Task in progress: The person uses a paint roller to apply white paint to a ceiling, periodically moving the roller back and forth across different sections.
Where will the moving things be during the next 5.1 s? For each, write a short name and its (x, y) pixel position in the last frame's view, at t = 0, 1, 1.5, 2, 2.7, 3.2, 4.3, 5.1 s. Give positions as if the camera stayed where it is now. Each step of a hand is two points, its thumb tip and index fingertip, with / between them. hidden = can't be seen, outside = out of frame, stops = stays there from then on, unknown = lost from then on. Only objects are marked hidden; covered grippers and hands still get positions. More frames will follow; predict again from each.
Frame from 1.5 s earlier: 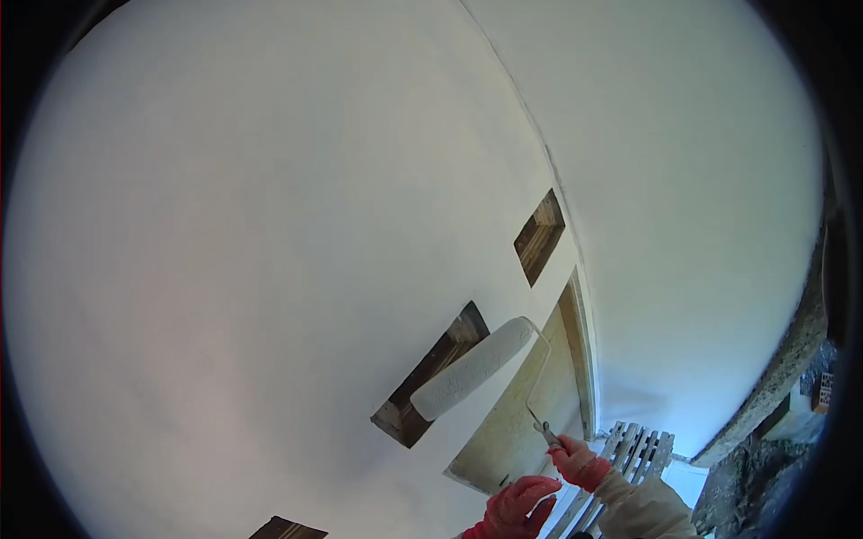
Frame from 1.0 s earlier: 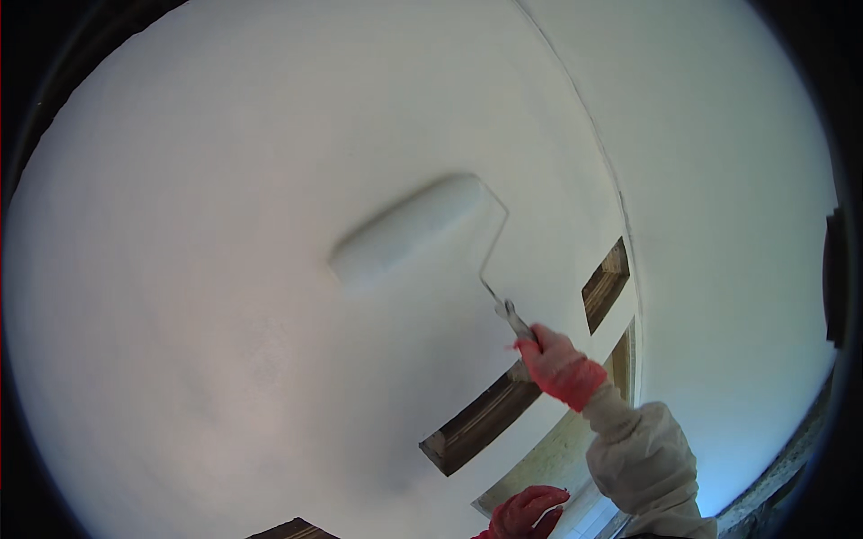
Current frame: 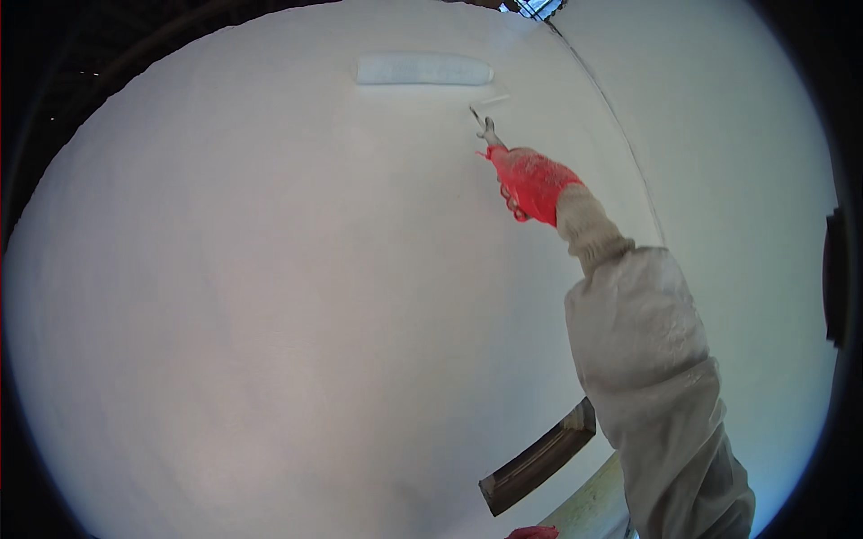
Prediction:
white paint roller: (425, 70) (369, 67) (484, 298) (440, 216) (486, 258) (561, 463) (573, 381) (626, 468)
left hand: outside/(552, 534) (558, 519)/(562, 503) (608, 499)/(616, 478) (624, 454)/(625, 430) (636, 456)/(636, 435) (643, 490)/(642, 473) (680, 422)/(682, 404) (693, 420)/(695, 401)
right hand: (505, 168)/(509, 195) (453, 144)/(466, 169) (578, 407)/(586, 406) (527, 345)/(537, 346) (562, 385)/(570, 389) (617, 525)/(620, 525) (640, 437)/(645, 436) (680, 494)/(687, 497)

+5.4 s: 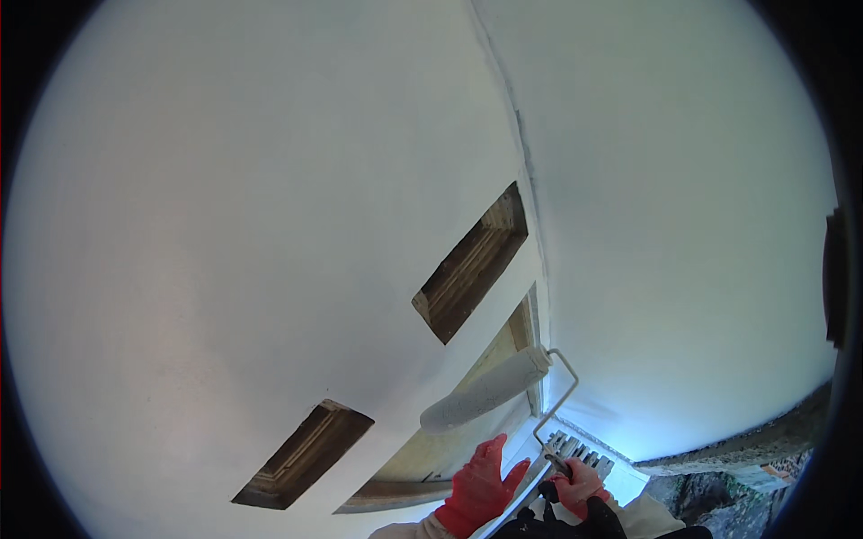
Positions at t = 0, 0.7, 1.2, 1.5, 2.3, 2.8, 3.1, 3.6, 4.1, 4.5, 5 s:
white paint roller: (485, 391) (521, 296) (494, 235) (477, 219) (480, 232) (406, 50) (475, 232) (422, 109) (411, 108) (450, 165) (471, 215)
left hand: (527, 463)/(510, 440) (551, 364)/(575, 388) (521, 283)/(555, 296) (517, 281)/(527, 275) (567, 353)/(555, 322) (584, 321)/(572, 271) (567, 363)/(558, 322) (581, 346)/(568, 305) (573, 347)/(561, 306) (569, 350)/(561, 313) (552, 355)/(541, 325)
right hand: (552, 477)/(565, 469) (547, 442)/(552, 423) (554, 365)/(558, 331) (547, 338)/(547, 307) (550, 334)/(545, 308) (503, 195)/(500, 163) (541, 331)/(540, 308) (514, 225)/(506, 202) (510, 224)/(503, 201) (535, 271)/(529, 246) (542, 314)/(539, 290)

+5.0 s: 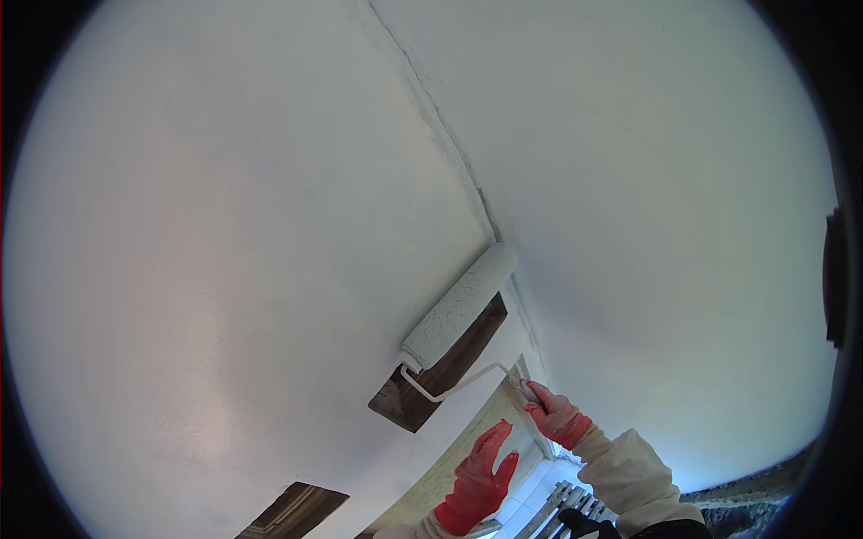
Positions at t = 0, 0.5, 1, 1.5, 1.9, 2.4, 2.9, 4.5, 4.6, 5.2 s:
white paint roller: (460, 307) (467, 321) (464, 329) (437, 270) (358, 77) outside hidden outside outside (443, 254)
left hand: (518, 457)/(508, 429) (514, 426)/(498, 397) (506, 388)/(508, 384) (485, 368)/(480, 351) (449, 396)/(432, 351) (363, 408)/(343, 355) (310, 446)/(278, 390) (415, 8)/(404, 28) (420, 5)/(406, 23) (676, 468)/(693, 403)
right hand: (527, 408)/(528, 382) (520, 424)/(525, 400) (511, 428)/(515, 403) (506, 401)/(500, 370) (453, 236)/(449, 195) outside outside (418, 54)/(399, 71) (426, 53)/(408, 67) (565, 384)/(557, 356)

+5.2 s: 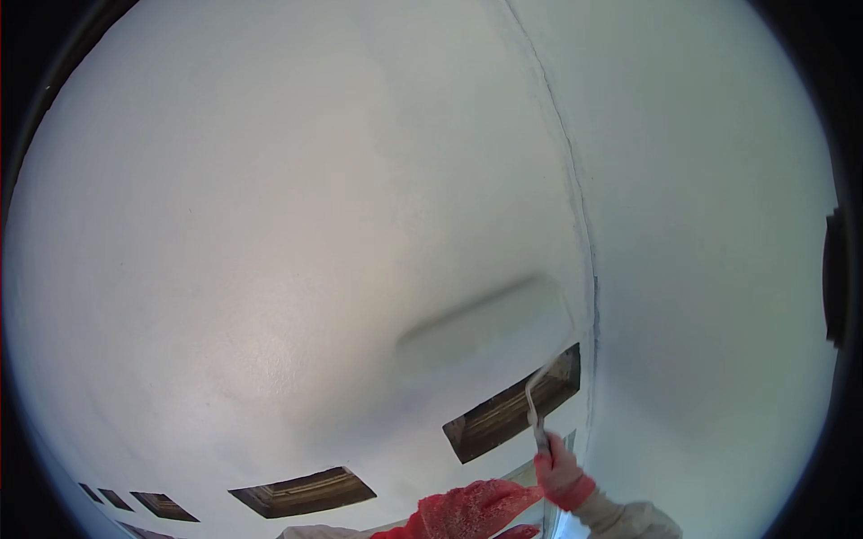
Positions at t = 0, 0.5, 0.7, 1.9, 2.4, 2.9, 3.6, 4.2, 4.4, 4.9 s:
white paint roller: (479, 327) (434, 253) (482, 368) (486, 408) (489, 400) (431, 215) outside outside outside (411, 300)
left hand: (526, 523)/(538, 486) (515, 529)/(523, 496) (520, 533)/(531, 500) (522, 535)/(535, 508) (517, 530)/(528, 505) (468, 514)/(477, 487) (331, 454)/(318, 419) (315, 490)/(299, 455) (345, 515)/(333, 489) outside
right hand: (538, 447)/(542, 424) (514, 401)/(520, 387) (528, 464)/(533, 448) (535, 494)/(540, 488) (533, 489)/(535, 479) (529, 360)/(530, 363) outside outside outside/(343, 3) (481, 450)/(489, 450)

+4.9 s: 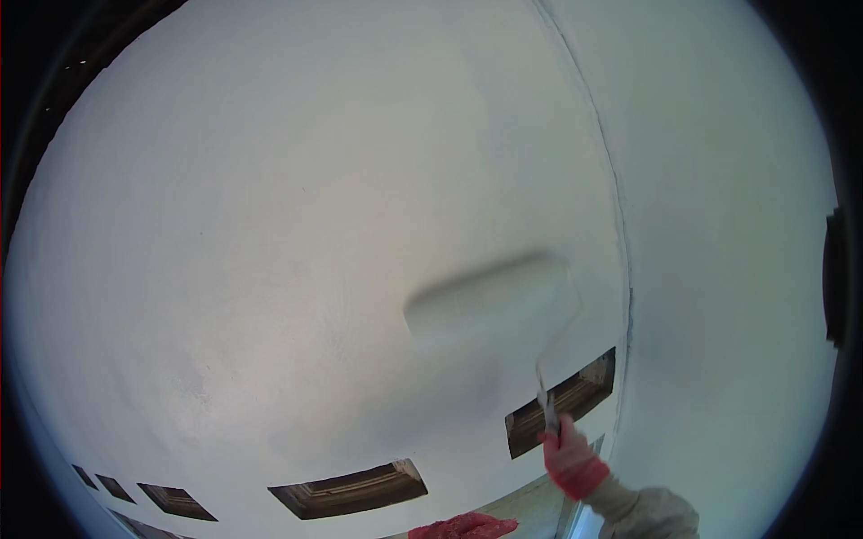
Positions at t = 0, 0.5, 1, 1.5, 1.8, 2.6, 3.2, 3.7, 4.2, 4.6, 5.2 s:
white paint roller: (487, 296) (462, 224) (493, 352) (501, 432) (495, 420) outside outside outside (482, 148) (455, 293) (487, 438)
left hand: outside/(514, 525) outside/(530, 524) outside outside/(545, 524) (545, 528)/(552, 512) (439, 495)/(446, 468) (343, 483)/(342, 459) (407, 534)/(401, 510) outside outside outside
right hand: (548, 430)/(553, 431) (530, 387)/(539, 389) (541, 473)/(543, 474) (539, 519)/(544, 516) (533, 514)/(540, 509) (438, 67)/(454, 94) outside outside/(414, 9) (477, 186)/(483, 199) (529, 449)/(533, 448) (530, 532)/(537, 530)

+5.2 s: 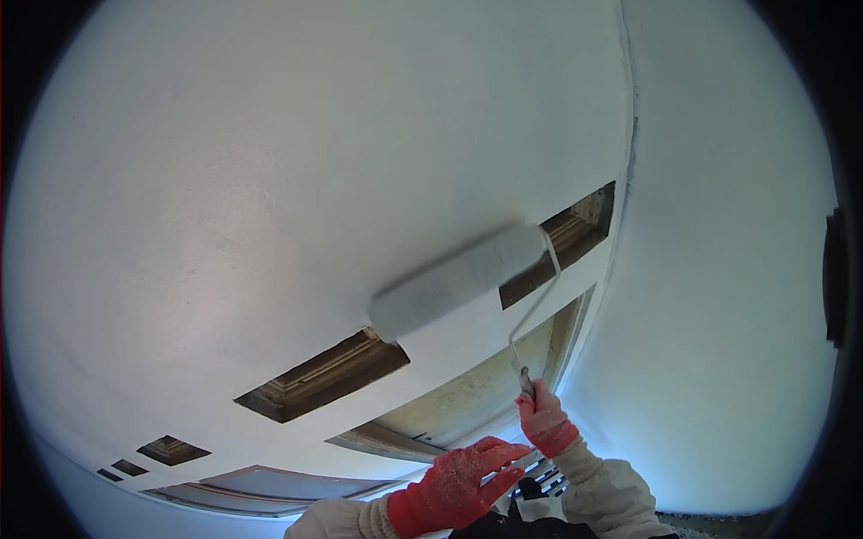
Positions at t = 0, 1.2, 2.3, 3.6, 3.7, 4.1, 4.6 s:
white paint roller: (458, 282) (471, 370) (474, 373) (470, 353) (464, 345) (450, 289) outside
left hand: (516, 472)/(525, 451) (507, 463)/(507, 446) (530, 410)/(532, 410) (527, 398)/(528, 400) (527, 391)/(529, 394) (508, 368)/(504, 351) (439, 399)/(435, 367)
right hand: (519, 396)/(526, 393) (521, 449)/(528, 449) (530, 449)/(535, 441) (526, 435)/(530, 420) (529, 434)/(531, 409) (514, 411)/(517, 389) (490, 159)/(500, 159)

